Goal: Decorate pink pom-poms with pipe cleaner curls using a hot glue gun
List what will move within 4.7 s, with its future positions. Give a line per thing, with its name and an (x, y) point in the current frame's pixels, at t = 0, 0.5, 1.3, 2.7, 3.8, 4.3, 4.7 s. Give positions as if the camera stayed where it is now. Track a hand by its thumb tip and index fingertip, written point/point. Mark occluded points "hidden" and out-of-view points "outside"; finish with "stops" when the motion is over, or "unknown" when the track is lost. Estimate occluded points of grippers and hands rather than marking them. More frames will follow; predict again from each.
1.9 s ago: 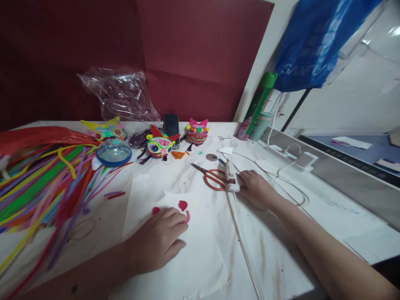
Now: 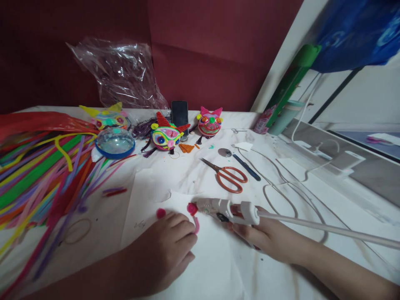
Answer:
left hand: (193, 250)/(196, 254) (191, 246)/(190, 255) (190, 244)/(185, 256) (189, 241)/(188, 253) stops
right hand: (233, 223)/(227, 232) (235, 224)/(227, 229) (234, 224)/(230, 230) (235, 219)/(238, 232) (235, 221)/(233, 233) (235, 220)/(235, 232) (235, 220)/(237, 233)

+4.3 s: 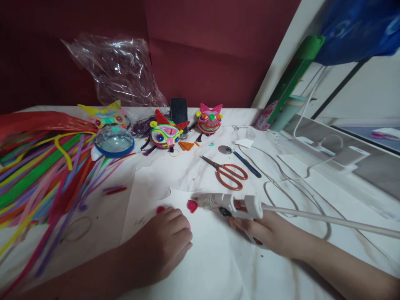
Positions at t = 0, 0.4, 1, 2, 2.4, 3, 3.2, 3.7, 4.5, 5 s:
right hand: (235, 217)/(235, 229) (235, 217)/(236, 230) (236, 218)/(236, 231) (241, 216)/(242, 228) (245, 220)/(249, 231) (243, 221)/(246, 234) (242, 221)/(247, 236) stops

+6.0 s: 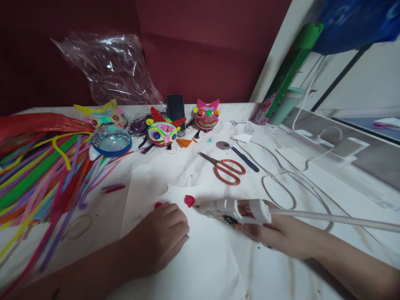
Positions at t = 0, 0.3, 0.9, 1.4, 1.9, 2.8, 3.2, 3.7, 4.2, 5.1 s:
white hot glue gun: (233, 210) (230, 210) (230, 211) (230, 211) (230, 210) (240, 178) (243, 169) stops
short pink pipe cleaner curl: hidden hidden hidden hidden hidden hidden (184, 224) (179, 224) (184, 215) (191, 201)
left hand: (186, 232)/(187, 241) (185, 234)/(185, 242) (185, 232)/(185, 242) (185, 233)/(186, 242) (185, 233)/(186, 242) (184, 232)/(185, 243) (168, 209)/(177, 212) (169, 207)/(169, 217) (171, 207)/(170, 215) (171, 206)/(170, 214)

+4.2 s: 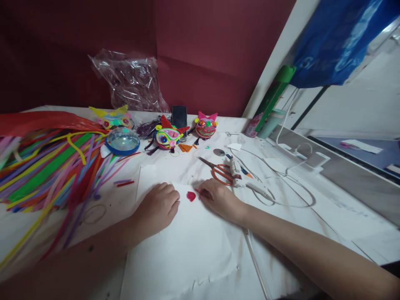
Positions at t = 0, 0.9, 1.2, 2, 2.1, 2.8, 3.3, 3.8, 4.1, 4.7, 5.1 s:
short pink pipe cleaner curl: (189, 205) (193, 196) stops
right hand: (204, 196)/(199, 197) (200, 197)/(191, 196) (200, 198)/(191, 198) (196, 201)/(191, 198) (196, 201)/(191, 198) (203, 194)/(197, 198) (201, 195)/(196, 196) (196, 200)/(191, 196) (196, 200)/(191, 197) (198, 199)/(189, 194) (198, 200)/(196, 196)

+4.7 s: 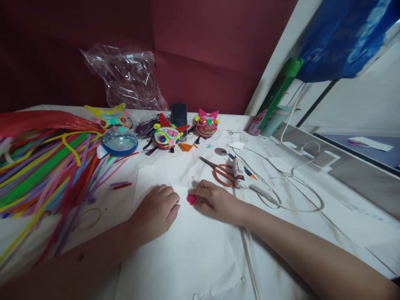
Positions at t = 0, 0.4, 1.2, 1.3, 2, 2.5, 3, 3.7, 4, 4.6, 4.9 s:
short purple pipe cleaner curl: hidden hidden (169, 194) (169, 195) (188, 201) (203, 205) (204, 201) (206, 203) (198, 198) stops
left hand: (176, 203)/(175, 209) (176, 203)/(176, 210) (158, 192)/(165, 197) (161, 193)/(169, 198) (183, 218)/(191, 214) (182, 211)/(184, 215) (185, 214)/(185, 222) (184, 216)/(185, 224) (184, 216)/(185, 223) stops
right hand: (198, 202)/(189, 197) (198, 203)/(196, 199) (211, 186)/(207, 189) (210, 187)/(206, 190) (194, 219)/(202, 222) (206, 205)/(214, 211) (210, 204)/(203, 205) (208, 204)/(207, 202) (204, 200)/(197, 199) stops

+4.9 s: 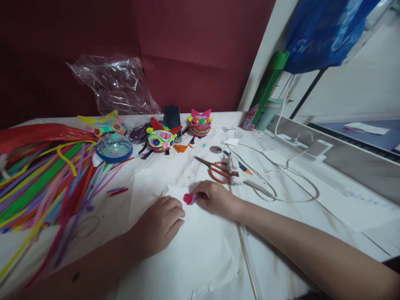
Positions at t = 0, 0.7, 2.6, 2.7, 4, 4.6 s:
white hot glue gun: (236, 171) (236, 171) (245, 161) (238, 168) (222, 195) (222, 195)
short purple pipe cleaner curl: (194, 198) (194, 198) (197, 208) (196, 210) (191, 212) (191, 212)
left hand: (181, 218)/(185, 223) (186, 225)/(193, 219) (184, 224)/(195, 225) (185, 226)/(199, 224) (187, 229)/(195, 232) (186, 230)/(192, 232)
right hand: (201, 199)/(192, 200) (200, 199)/(190, 200) (248, 173)/(245, 173) (243, 180)/(236, 183) (229, 204)/(225, 211) (229, 205)/(226, 212)

